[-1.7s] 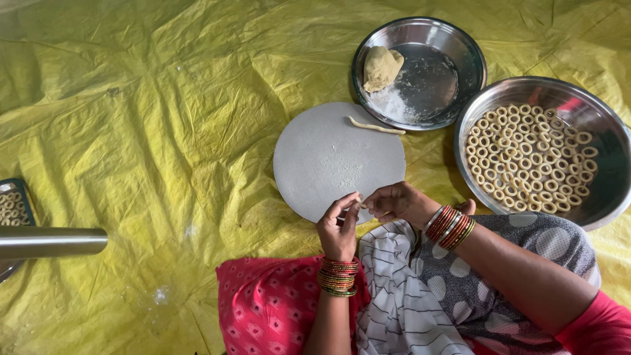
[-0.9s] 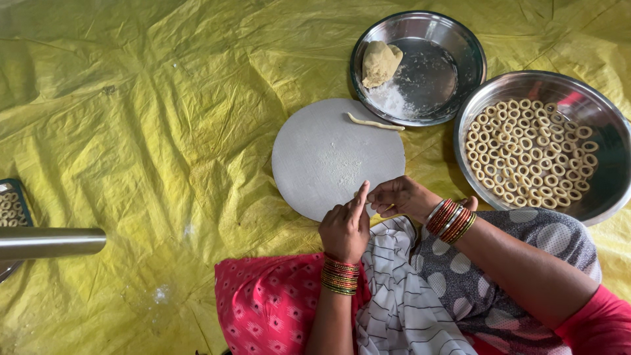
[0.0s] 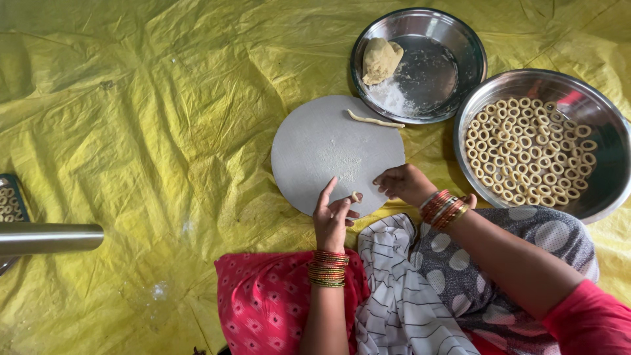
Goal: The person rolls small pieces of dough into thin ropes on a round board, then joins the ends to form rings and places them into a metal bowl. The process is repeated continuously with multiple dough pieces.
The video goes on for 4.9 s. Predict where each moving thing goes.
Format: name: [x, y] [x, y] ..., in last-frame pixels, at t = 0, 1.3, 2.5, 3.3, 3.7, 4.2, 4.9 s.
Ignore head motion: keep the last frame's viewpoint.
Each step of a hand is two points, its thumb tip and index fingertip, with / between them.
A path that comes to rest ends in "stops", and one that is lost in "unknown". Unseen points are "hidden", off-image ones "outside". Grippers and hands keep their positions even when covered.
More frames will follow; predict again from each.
small dough ring: [355, 197] [356, 200] [353, 199] [354, 192] [512, 126] [614, 140] hidden
left hand: [349, 197]/[335, 177] [346, 195]/[344, 181] [345, 196]/[338, 179] [335, 192]/[339, 182] [339, 193]/[337, 184] stops
right hand: [383, 184]/[377, 183] [366, 185]/[362, 199] [361, 184]/[349, 185] [374, 191]/[358, 185] [520, 115]/[512, 111] [621, 134]/[620, 134] [606, 133]/[597, 126]

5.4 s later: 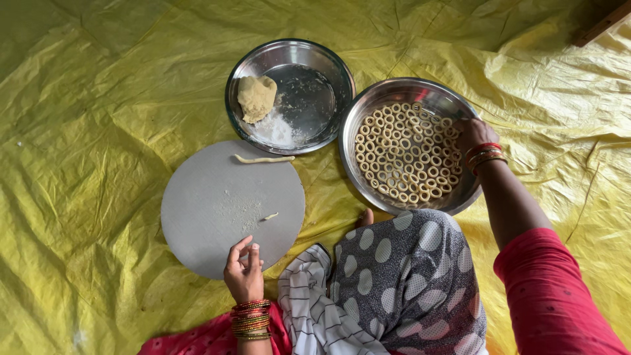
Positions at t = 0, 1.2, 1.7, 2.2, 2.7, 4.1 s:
thin dough rope: [263, 160] [259, 160] [263, 167] [256, 198] [258, 212] [239, 236]
left hand: [255, 244]/[251, 237] [253, 245]/[246, 238] [243, 247]/[239, 239] [155, 329]/[146, 316] outside [176, 272]/[173, 265]
right hand: [461, 137]/[453, 124] [269, 167]/[266, 153] [275, 168]/[270, 159] [271, 205]/[270, 196] [270, 216]/[268, 210] [231, 285]/[217, 245]

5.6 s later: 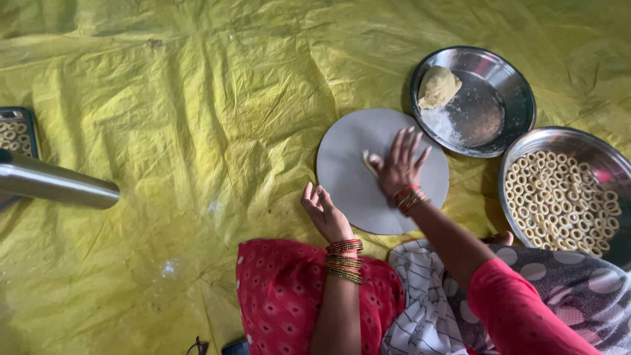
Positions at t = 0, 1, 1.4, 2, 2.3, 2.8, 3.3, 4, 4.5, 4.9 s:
thin dough rope: [378, 170] [390, 174] [408, 169] [406, 171] [378, 190] [393, 175] [386, 174] [385, 164] [383, 169] [374, 174]
left hand: [317, 189]/[309, 185] [321, 189]/[313, 185] [323, 188]/[314, 184] [325, 187]/[315, 183] [324, 187]/[316, 182] [325, 188]/[314, 184] [327, 187]/[317, 183] [331, 187]/[320, 183] [332, 187]/[321, 184] [326, 188]/[317, 184]
right hand: [370, 156]/[401, 132] [371, 198]/[407, 175] [401, 171]/[438, 157] [395, 177]/[432, 161] [356, 221]/[384, 193] [364, 162]/[398, 145] [352, 172]/[382, 150] [347, 147]/[383, 128] [341, 153]/[371, 132] [324, 173]/[347, 143]

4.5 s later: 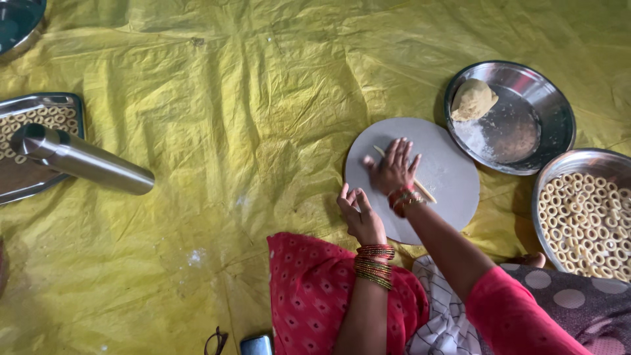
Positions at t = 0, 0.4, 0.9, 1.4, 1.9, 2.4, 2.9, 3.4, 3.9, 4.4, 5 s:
thin dough rope: [408, 177] [399, 181] [394, 184] [393, 182] [393, 180] [400, 160] [408, 161] [407, 161] [403, 171] [405, 189] [412, 189]
left hand: [359, 190]/[347, 187] [353, 191]/[343, 186] [351, 190]/[341, 186] stops
right hand: [367, 157]/[399, 139] [349, 176]/[374, 148] [335, 183]/[359, 151] [330, 180]/[355, 149] [327, 176]/[354, 146] [358, 144]/[385, 121] [373, 146]/[405, 130] [386, 160]/[419, 140] [381, 181]/[414, 158] [383, 225]/[416, 194] [396, 218]/[431, 195]

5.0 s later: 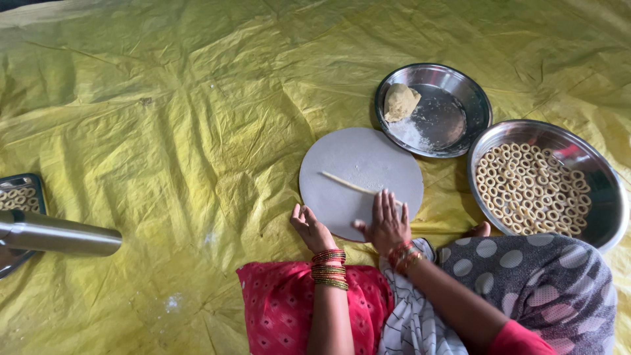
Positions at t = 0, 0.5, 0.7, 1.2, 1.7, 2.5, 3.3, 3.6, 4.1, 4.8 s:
thin dough rope: [363, 189] [365, 193] [376, 175] [377, 180] [370, 200] [369, 190] [364, 206] [368, 188] [366, 189] [358, 195]
left hand: [303, 207]/[298, 205] [304, 207]/[298, 205] [304, 207]/[298, 206] [306, 207]/[299, 205] [307, 208]/[300, 206] [300, 241]/[300, 221] [311, 235]/[311, 226] [310, 235]/[310, 227] [311, 236]/[311, 226] [315, 234]/[314, 225]
right hand: [354, 220]/[382, 191] [360, 221]/[389, 194] [377, 187]/[408, 168] [377, 198]/[411, 177] [380, 245]/[407, 216] [367, 222]/[398, 195] [357, 234]/[383, 200] [354, 193]/[384, 169] [352, 187]/[381, 164] [334, 212]/[358, 183]

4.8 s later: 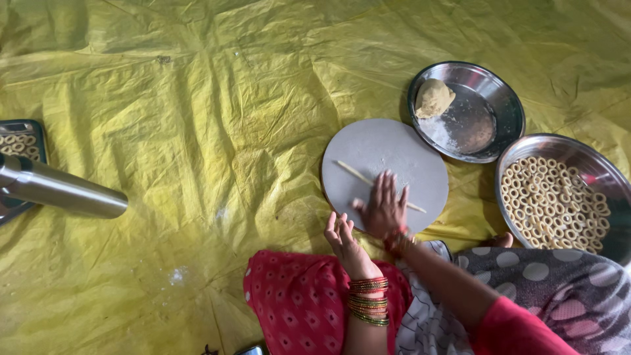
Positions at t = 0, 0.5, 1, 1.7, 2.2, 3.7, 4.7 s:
thin dough rope: [381, 187] [378, 182] [376, 175] [368, 185] [366, 176] [370, 156] [388, 155]
right hand: [354, 201]/[382, 174] [347, 187]/[376, 163] [342, 170]/[373, 148] [321, 194]/[346, 163] [316, 175]/[342, 147] [338, 136]/[358, 120] [413, 181]/[420, 175]

